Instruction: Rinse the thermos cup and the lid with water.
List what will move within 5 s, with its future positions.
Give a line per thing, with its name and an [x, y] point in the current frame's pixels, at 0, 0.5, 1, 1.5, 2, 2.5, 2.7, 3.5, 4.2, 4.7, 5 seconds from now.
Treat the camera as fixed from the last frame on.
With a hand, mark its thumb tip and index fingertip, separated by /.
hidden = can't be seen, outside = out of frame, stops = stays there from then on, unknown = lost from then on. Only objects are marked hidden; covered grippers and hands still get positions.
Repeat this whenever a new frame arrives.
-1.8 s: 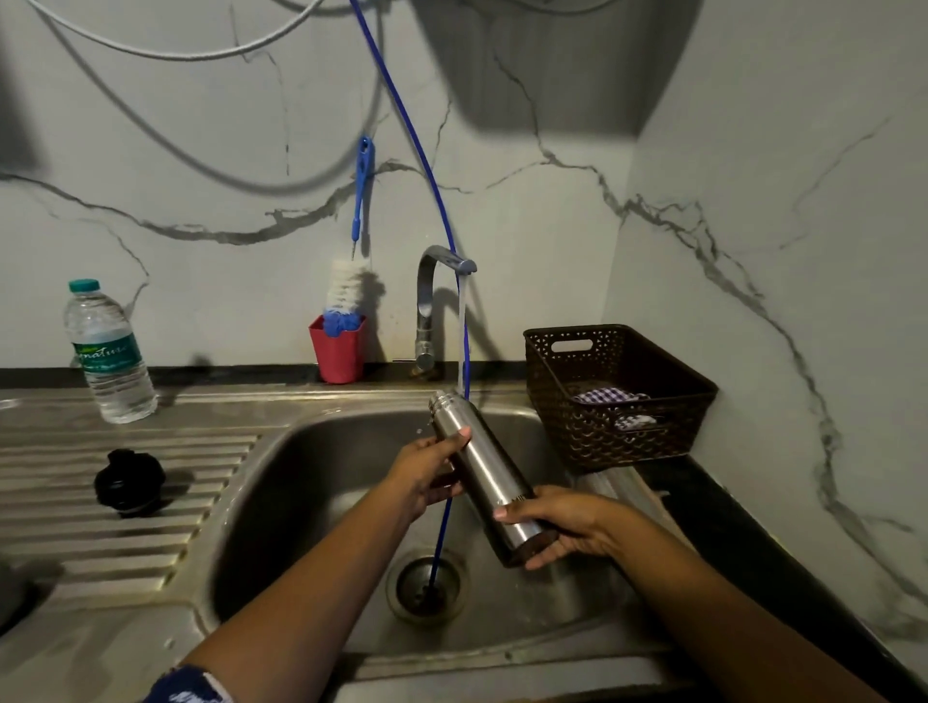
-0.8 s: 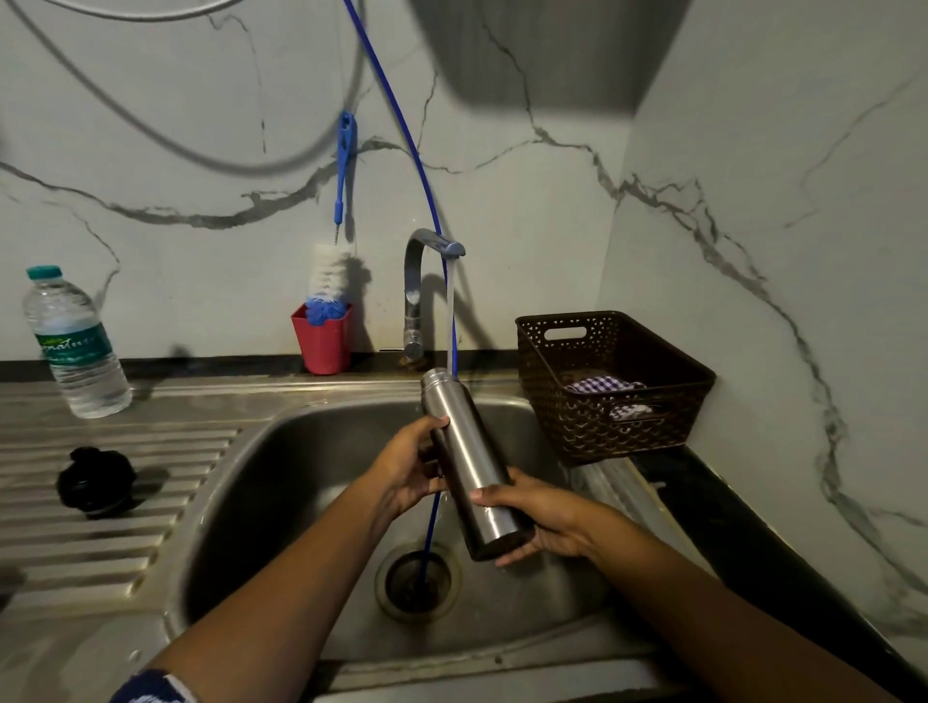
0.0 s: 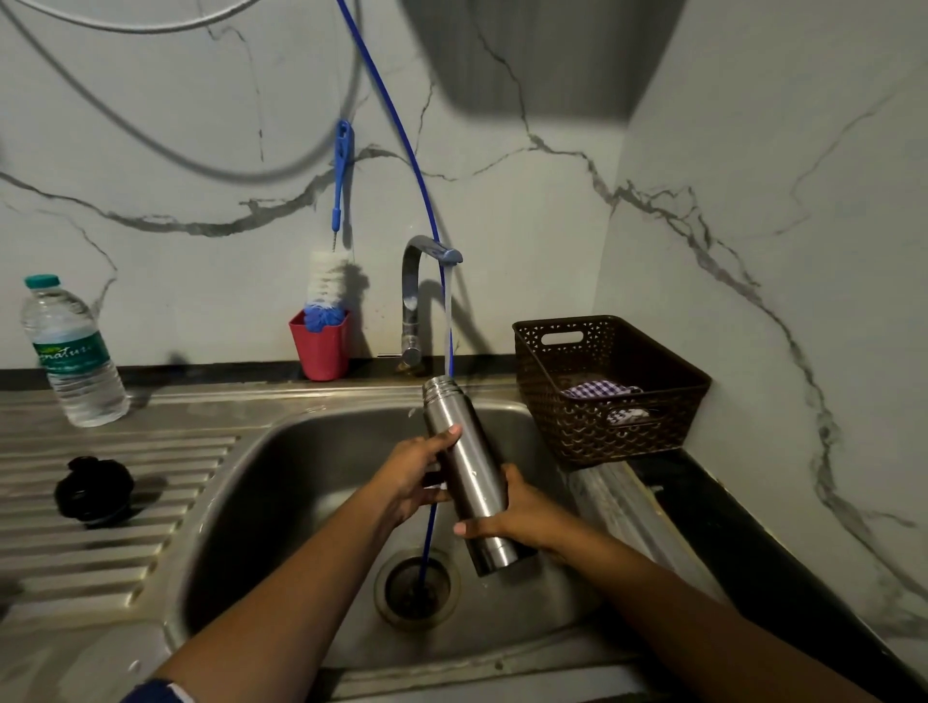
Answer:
stainless steel thermos flask: [474, 474] [459, 472] [459, 457] [454, 471] [455, 464] [459, 442] [461, 438] [465, 467] [440, 482] [456, 445] [454, 447]
left hand: [462, 431]/[458, 443] [443, 432]/[453, 411] [308, 488]/[267, 436] [287, 482]/[248, 444] [280, 486]/[247, 446] [280, 479]/[249, 443] stops
right hand: [454, 528]/[491, 461] [436, 480]/[462, 442] [423, 470]/[472, 420] [426, 482]/[467, 426] [425, 477]/[467, 426] [430, 458]/[474, 411] [432, 452]/[475, 407] [466, 503]/[431, 444] [426, 515]/[433, 440] [427, 465]/[471, 416] [425, 471]/[466, 419]

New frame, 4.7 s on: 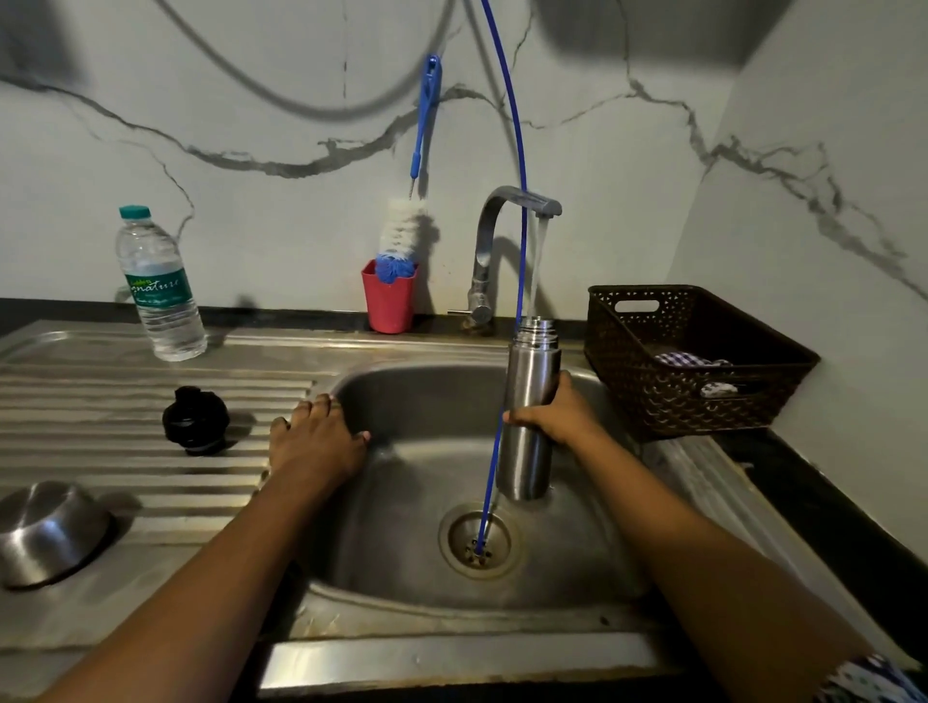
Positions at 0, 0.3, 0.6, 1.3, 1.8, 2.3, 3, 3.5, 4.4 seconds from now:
stainless steel thermos flask: [529, 406] [527, 408] [524, 417] [531, 407] [530, 421] [534, 426] [521, 407] [523, 431] [526, 401]
right hand: [502, 423]/[543, 379] [499, 429]/[538, 382] [498, 432]/[536, 386] [503, 424]/[543, 378] [501, 435]/[538, 391] [524, 458]/[521, 388] [489, 432]/[475, 392] [502, 449]/[517, 381] [501, 406]/[532, 361]

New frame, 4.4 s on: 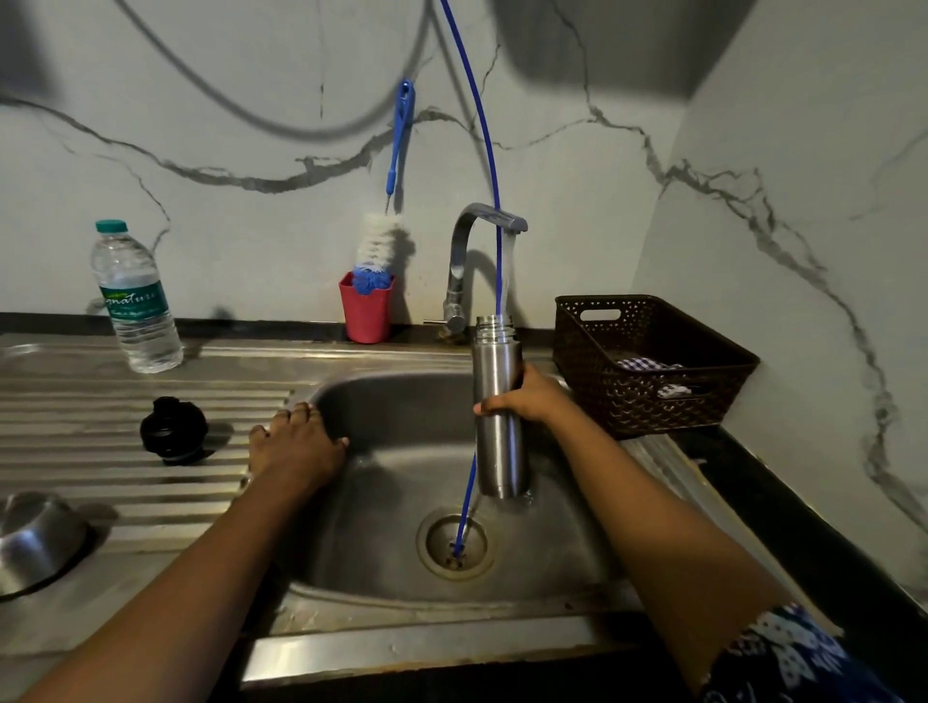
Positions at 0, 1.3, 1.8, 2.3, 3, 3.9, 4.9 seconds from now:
stainless steel thermos flask: [499, 406] [487, 424] [466, 338] [465, 368] [455, 334] [408, 365] outside
left hand: [345, 431]/[308, 397] [404, 415]/[411, 432] [383, 394]/[397, 394] [472, 448]/[446, 408] [470, 412]/[439, 357] [420, 428]/[409, 386] outside
right hand: [475, 411]/[504, 368] [487, 454]/[458, 392] [497, 320]/[575, 293] [447, 319]/[488, 288] [431, 303]/[474, 253] [370, 321]/[416, 273] outside

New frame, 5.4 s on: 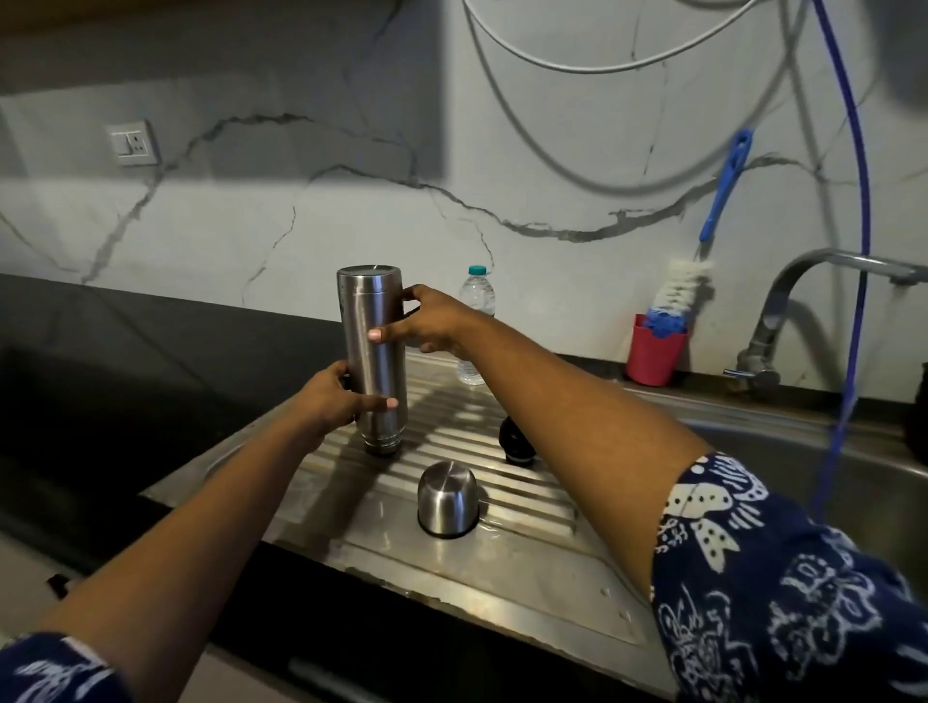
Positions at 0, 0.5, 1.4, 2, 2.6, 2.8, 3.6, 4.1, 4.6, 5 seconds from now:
stainless steel thermos flask: [376, 358] [392, 384] [392, 384] hidden hidden hidden hidden hidden hidden hidden
small steel thermos cup: [448, 497] [447, 506] [846, 471] [829, 470] [824, 467] [818, 468] [827, 468] [840, 463] [846, 456] [829, 447]
left hand: [394, 407]/[363, 368] [420, 483]/[428, 486] [835, 476]/[815, 447] [811, 476]/[808, 453] [803, 473]/[797, 453] [819, 482]/[793, 445] [822, 465]/[812, 441] [818, 483]/[816, 448] [832, 486]/[830, 462] [805, 478]/[801, 447]
right hand: [368, 337]/[400, 297] [451, 470]/[462, 489] [838, 497]/[862, 464] [848, 490]/[839, 457] [857, 478]/[855, 455] [842, 474]/[834, 454] [849, 464]/[838, 460] [856, 462]/[848, 458] [847, 461]/[863, 437] [838, 442]/[837, 438]

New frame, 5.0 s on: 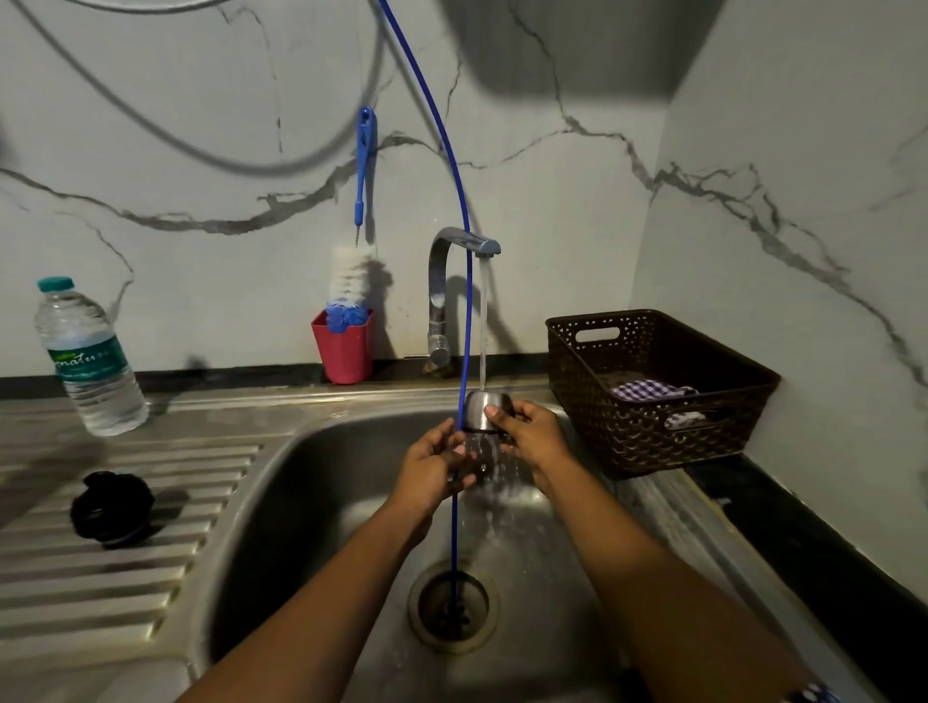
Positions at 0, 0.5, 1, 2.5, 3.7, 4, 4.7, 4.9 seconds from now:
small steel thermos cup: [486, 412] [481, 418] [476, 431] [478, 429] [484, 414] [485, 414] [494, 410] [471, 413]
left hand: [458, 450]/[459, 419] [453, 443]/[469, 433] [459, 446]/[442, 423] [460, 435]/[460, 419] [474, 434]/[465, 414] [467, 435]/[463, 413] [484, 432]/[476, 404] [460, 439]/[449, 405]
right hand: [484, 407]/[491, 401] [483, 441]/[486, 385] [479, 444]/[492, 405] [488, 413]/[481, 422] [481, 417]/[488, 405] [492, 439]/[495, 397] [479, 433]/[500, 388] [460, 446]/[473, 388]

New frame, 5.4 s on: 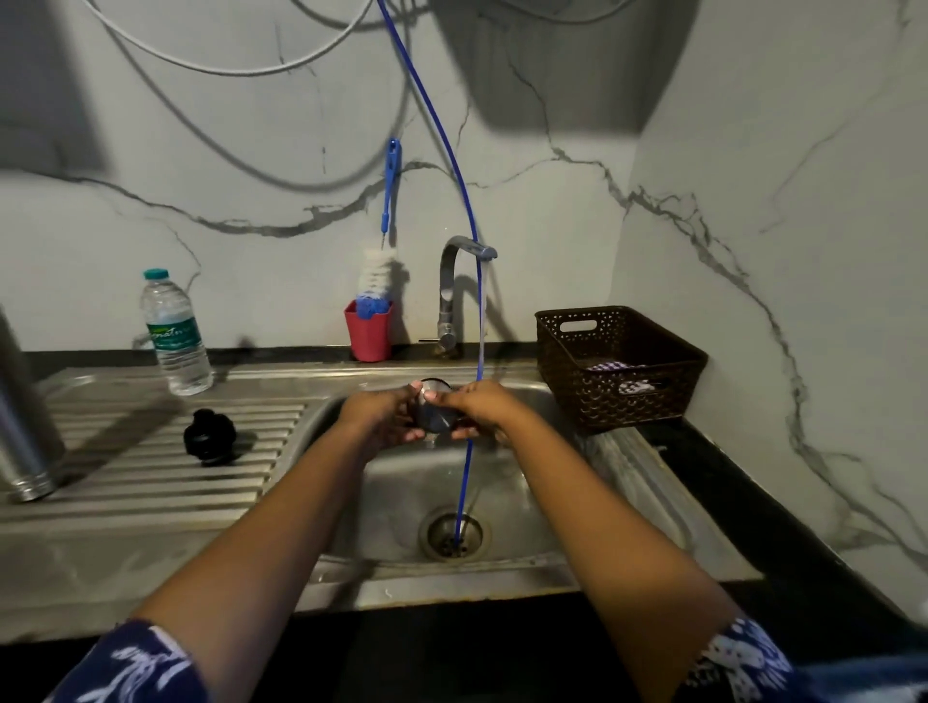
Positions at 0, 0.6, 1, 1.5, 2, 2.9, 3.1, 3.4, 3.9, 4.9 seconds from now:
small steel thermos cup: [434, 406] [409, 366] [403, 400] [300, 388] outside outside outside outside hidden hidden
black thermos stopper lid: [210, 436] [210, 436] [210, 436] [210, 436] [211, 435] [214, 429] [250, 409] [386, 392] [478, 384] [481, 378]
left hand: [422, 383]/[421, 404] [397, 340]/[390, 371] [392, 379]/[393, 406] [306, 373]/[306, 378] [45, 535]/outside outside/[60, 494] [22, 520]/[99, 441] [346, 401]/[351, 378] [474, 390]/[469, 375] [473, 386]/[468, 368]
right hand: [424, 394]/[440, 409] [416, 340]/[434, 377] [403, 369]/[420, 405] [328, 420]/[336, 371] [214, 449]/[238, 404] [188, 450]/[209, 406] [226, 431]/[248, 385] [380, 406]/[389, 373] [492, 395]/[489, 370] [487, 386]/[488, 368]

